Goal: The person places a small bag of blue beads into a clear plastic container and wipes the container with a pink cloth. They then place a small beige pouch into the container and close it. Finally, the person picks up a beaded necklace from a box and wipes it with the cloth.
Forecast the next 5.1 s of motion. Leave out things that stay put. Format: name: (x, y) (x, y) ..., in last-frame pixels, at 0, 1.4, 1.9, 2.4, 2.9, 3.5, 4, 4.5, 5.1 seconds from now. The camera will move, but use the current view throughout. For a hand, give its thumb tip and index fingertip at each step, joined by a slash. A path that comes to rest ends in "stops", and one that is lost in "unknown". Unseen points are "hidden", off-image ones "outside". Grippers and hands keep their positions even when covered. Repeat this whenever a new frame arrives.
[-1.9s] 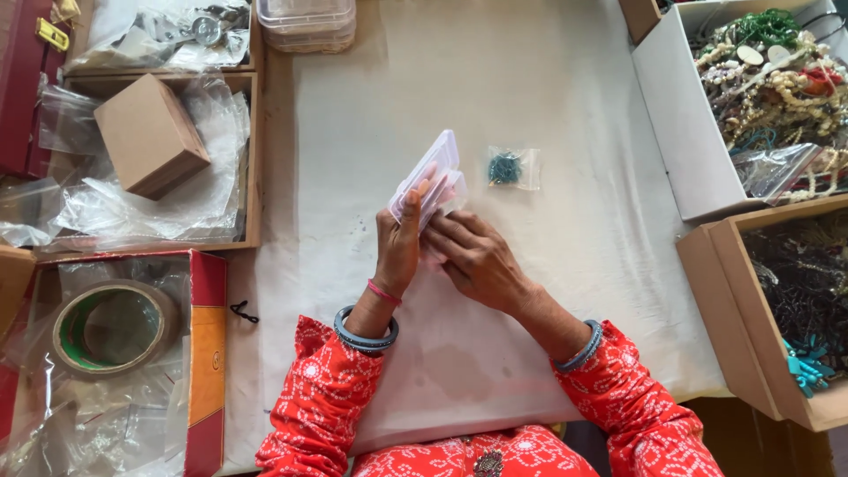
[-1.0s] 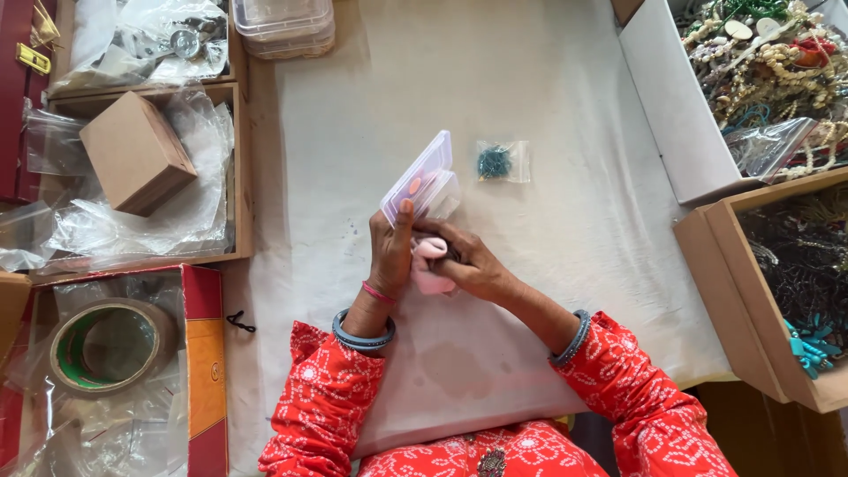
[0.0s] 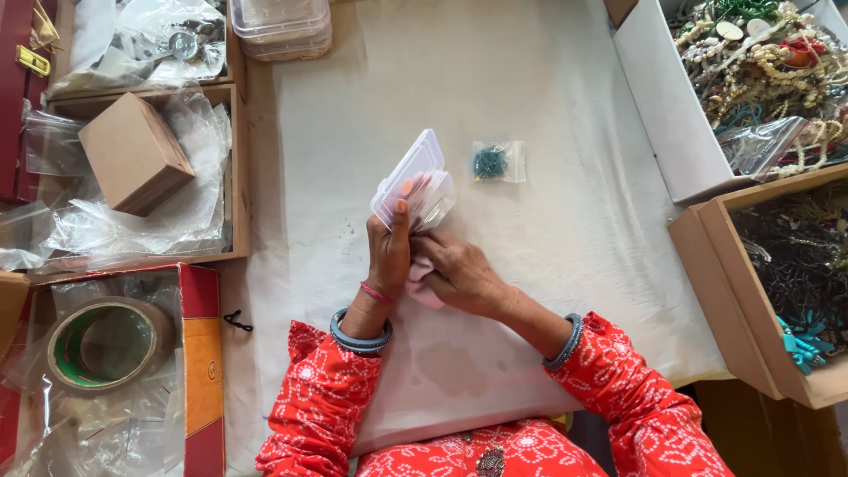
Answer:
clear hinged plastic container: (417, 188) (428, 186) (446, 187) (438, 185) (412, 191) (441, 193) (437, 190) (438, 192) (407, 180)
pink cloth: (423, 280) (426, 250) (428, 245) (460, 199) (461, 238) (453, 207) (503, 250) (435, 259) (444, 258)
left hand: (399, 201)/(414, 179) (395, 202)/(428, 182) (402, 210)/(442, 191) (423, 211)/(433, 189) (378, 200)/(409, 186) (434, 218)/(441, 178) (422, 211)/(432, 183) (424, 212)/(427, 175) (394, 190)/(399, 170)
right hand: (428, 269)/(411, 240) (431, 244)/(421, 202) (437, 246)/(414, 198) (474, 210)/(462, 166) (464, 235)/(454, 211) (448, 221)/(453, 193) (435, 255)/(432, 238) (439, 261)/(416, 233) (457, 254)/(445, 236)

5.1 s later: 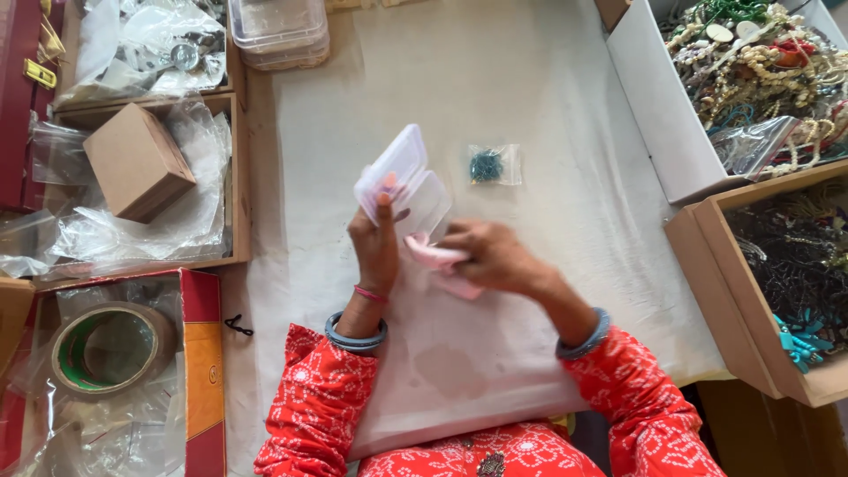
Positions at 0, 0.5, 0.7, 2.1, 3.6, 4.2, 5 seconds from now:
clear hinged plastic container: (405, 188) (415, 166) (410, 165) (414, 170) (414, 169) (407, 169) (397, 177)
pink cloth: (443, 265) (618, 191) stops
small bag of blue beads: (492, 166) (492, 166) (492, 166) (490, 171) (406, 202) (518, 173) (516, 176)
left hand: (393, 198)/(397, 179) (383, 156)/(393, 150) (381, 149)/(390, 145) (415, 225)/(384, 175) (411, 216)/(390, 181) (404, 214)/(377, 179) outside
right hand: (456, 260)/(444, 243) (520, 181)/(525, 162) (450, 213)/(452, 183) (508, 167)/(525, 151) (436, 188)/(440, 185) (537, 156)/(545, 144) (532, 173)/(537, 161)

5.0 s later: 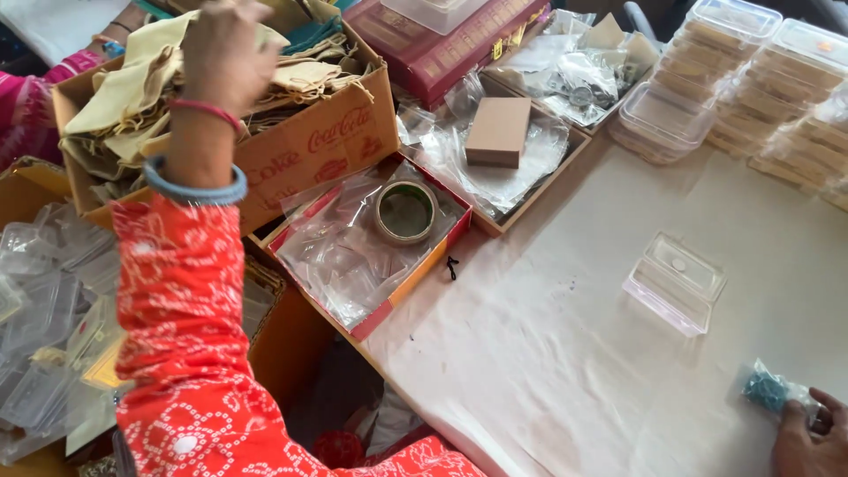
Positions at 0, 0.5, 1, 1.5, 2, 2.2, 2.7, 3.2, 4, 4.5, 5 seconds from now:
clear hinged plastic container: (674, 284) (674, 284) (674, 284) (674, 284) (674, 284) (677, 285) (657, 254) stops
small bag of blue beads: (774, 390) (780, 397) (779, 389) (778, 385) (839, 425) stops
beige drawstring pouch: hidden hidden hidden (301, 10) (607, 222) (606, 257) (658, 296) (731, 354) (726, 339) stops
left hand: (278, 38)/(274, 14) outside unknown
right hand: (792, 405)/(811, 402) (798, 411)/(820, 409) (798, 405)/(823, 404) (801, 407)/(816, 402) (716, 372)/(750, 356) (662, 326)/(685, 314) (651, 328)/(663, 310) (746, 384)/(737, 373) (746, 383)/(727, 373) (729, 377)/(722, 374) (735, 378)/(720, 376)

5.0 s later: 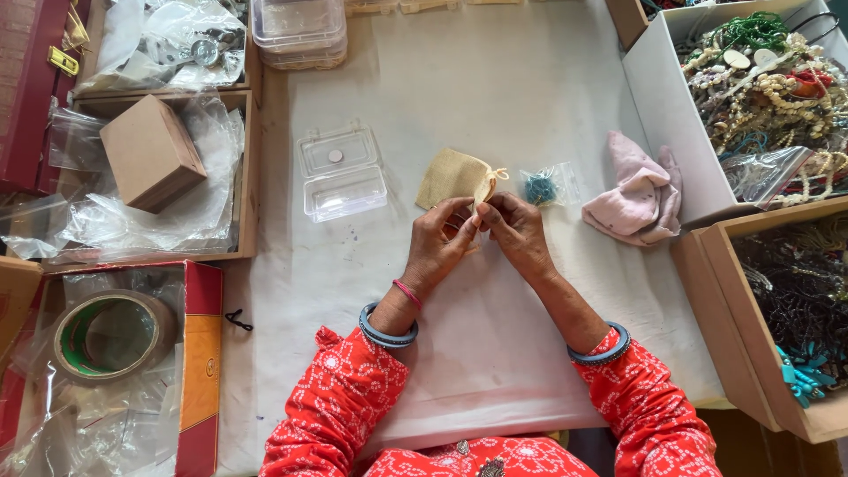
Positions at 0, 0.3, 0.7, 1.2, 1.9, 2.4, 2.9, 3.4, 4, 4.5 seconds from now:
small bag of blue beads: (546, 187) (546, 187) (546, 187) (546, 187) (547, 186) (548, 186) (538, 190) (531, 199) (515, 221) (496, 228)
beige drawstring pouch: (456, 180) (455, 179) (452, 179) (480, 203) (478, 216) (480, 222) (479, 221) (479, 220) (473, 218) (471, 224)
left hand: (480, 220)/(473, 200) (475, 215)/(472, 200) (461, 208)/(460, 205) (481, 246)/(481, 170) (486, 247)/(480, 185) (494, 251)/(482, 183) (492, 251)/(479, 180) (492, 250)/(474, 177) (491, 247)/(470, 175) (498, 254)/(483, 183)
right hand: (481, 206)/(476, 210) (484, 204)/(477, 209) (503, 197)/(505, 195) (508, 206)/(499, 208) (518, 205)/(516, 192) (557, 187)/(586, 165) (548, 181)/(553, 176) (534, 196)/(554, 175) (513, 220)/(514, 195) (491, 227)/(489, 215)

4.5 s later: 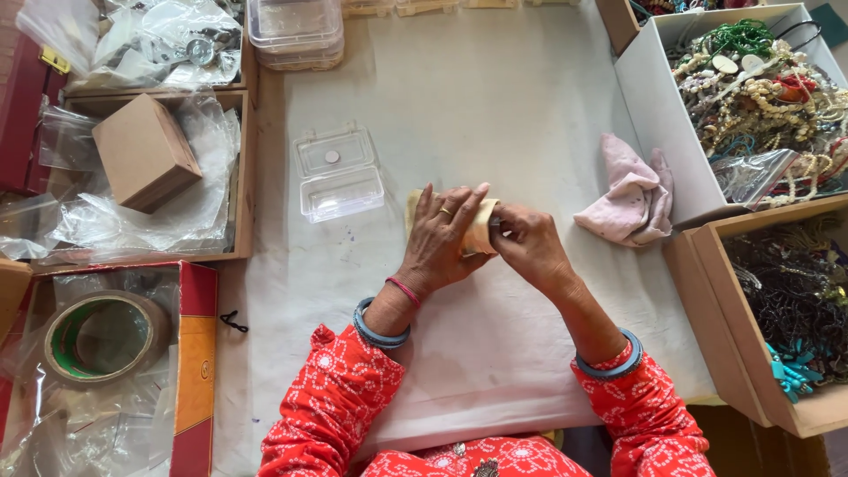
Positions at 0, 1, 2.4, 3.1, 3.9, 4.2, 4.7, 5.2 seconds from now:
beige drawstring pouch: (470, 224) (443, 219) (476, 220) (481, 230) (469, 210) (468, 196) (488, 209) (485, 223)
left hand: (496, 254)/(483, 184) (499, 234)/(478, 233) (468, 222)/(457, 184) (469, 195)/(479, 197) (399, 161)/(422, 172) (386, 162)/(405, 176) (419, 166)/(430, 160) (474, 215)/(478, 203)
right hand: (490, 227)/(488, 215) (486, 227)/(479, 218) (487, 222)/(501, 207) (507, 210)/(510, 184) (534, 204)/(532, 205) (536, 194)/(535, 194) (485, 217)/(491, 203) (494, 215)/(494, 192)

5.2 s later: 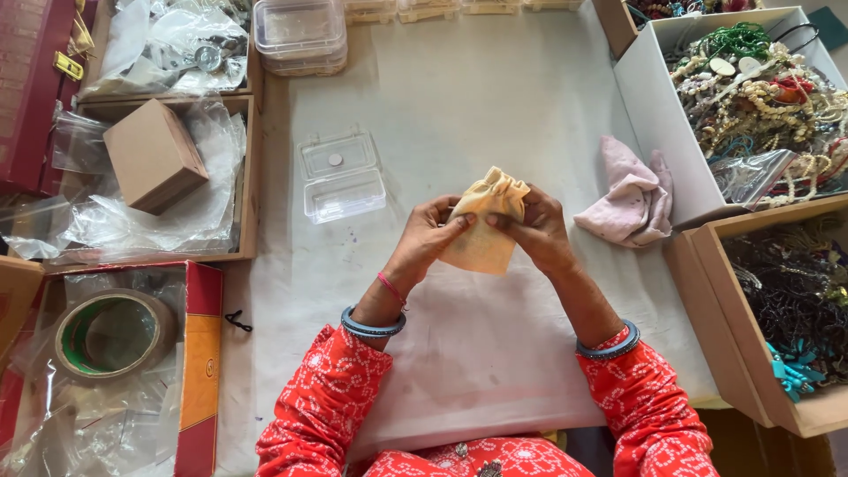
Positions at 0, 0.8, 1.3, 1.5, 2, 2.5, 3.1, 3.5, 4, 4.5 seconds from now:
beige drawstring pouch: (484, 224) (453, 206) (458, 211) (459, 211) (465, 216) (482, 225) (498, 215) (490, 221) (478, 215) (469, 215)
left hand: (473, 216)/(477, 205) (450, 200)/(422, 171) (449, 199)/(431, 179) (453, 200)/(438, 182) (449, 197)/(445, 187) (460, 200)/(469, 195) (482, 224)/(482, 215) (488, 228)/(475, 193) (478, 218)/(475, 202) (461, 204)/(464, 198)
right hand: (492, 217)/(492, 193) (495, 213)/(494, 196) (485, 217)/(484, 200) (484, 216)/(489, 191) (471, 223)/(498, 177) (491, 217)/(493, 200) (507, 200)/(510, 190) (503, 204)/(505, 196) (486, 224)/(494, 171) (505, 223)/(478, 205)

